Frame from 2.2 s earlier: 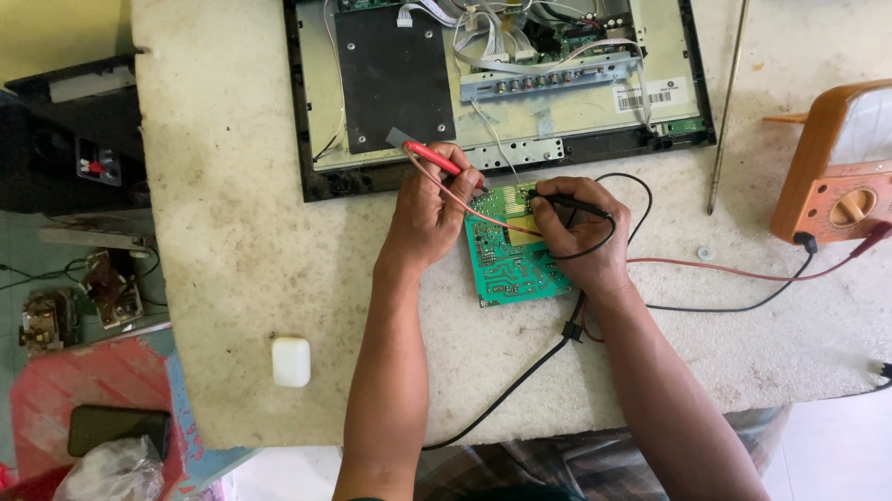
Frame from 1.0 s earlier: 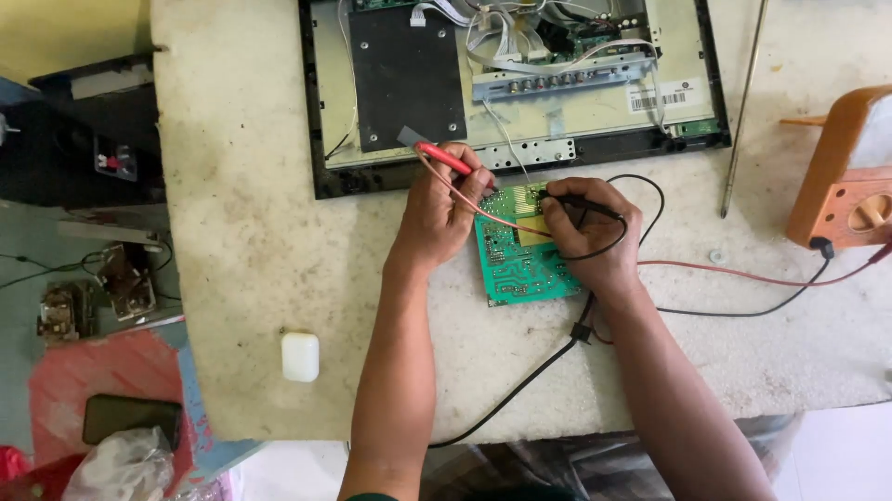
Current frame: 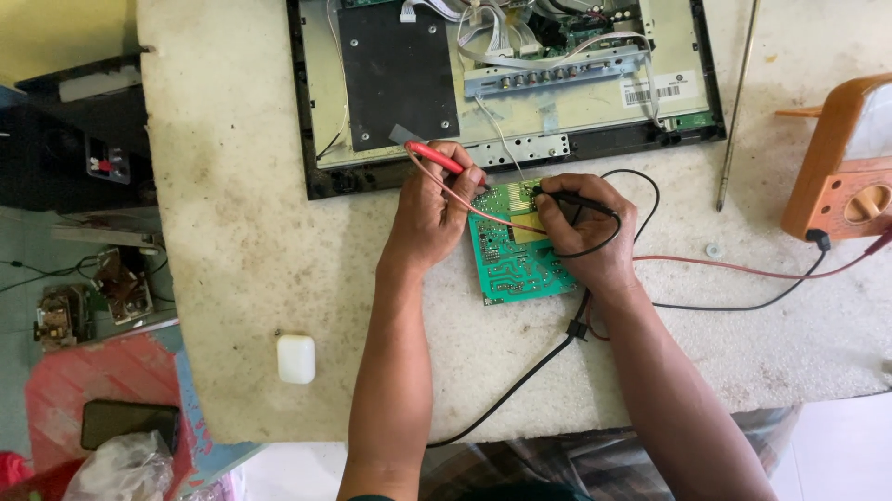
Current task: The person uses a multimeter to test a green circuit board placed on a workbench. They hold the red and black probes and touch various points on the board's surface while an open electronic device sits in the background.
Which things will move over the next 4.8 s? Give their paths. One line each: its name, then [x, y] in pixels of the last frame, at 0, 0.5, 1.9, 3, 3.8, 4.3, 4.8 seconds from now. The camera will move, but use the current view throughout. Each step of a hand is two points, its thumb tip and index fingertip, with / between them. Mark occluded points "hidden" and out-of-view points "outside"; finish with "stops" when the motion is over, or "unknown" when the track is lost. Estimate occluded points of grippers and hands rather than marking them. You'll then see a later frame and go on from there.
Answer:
right hand: [539, 198]/[544, 188] [540, 201]/[545, 188] [537, 199]/[544, 187] [544, 202]/[547, 188] [566, 201]/[561, 191] [539, 206]/[544, 192] [537, 202]/[544, 193]

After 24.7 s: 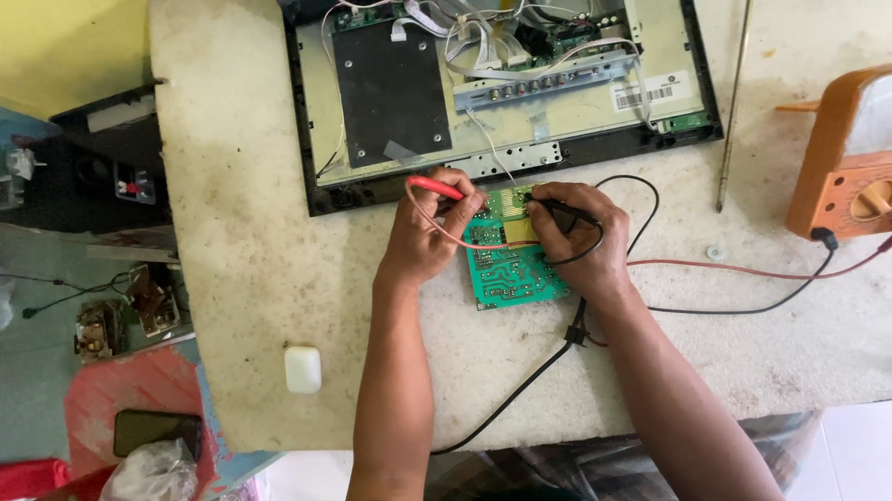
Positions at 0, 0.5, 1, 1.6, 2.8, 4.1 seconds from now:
red multimeter probe: [445, 189] [444, 190] [438, 190] [438, 189] [424, 227] [416, 194]
left hand: [476, 194]/[470, 193] [478, 196]/[472, 194] [477, 196]/[469, 192] [479, 196]/[469, 192] [466, 217]/[459, 203] [460, 197]/[454, 188]

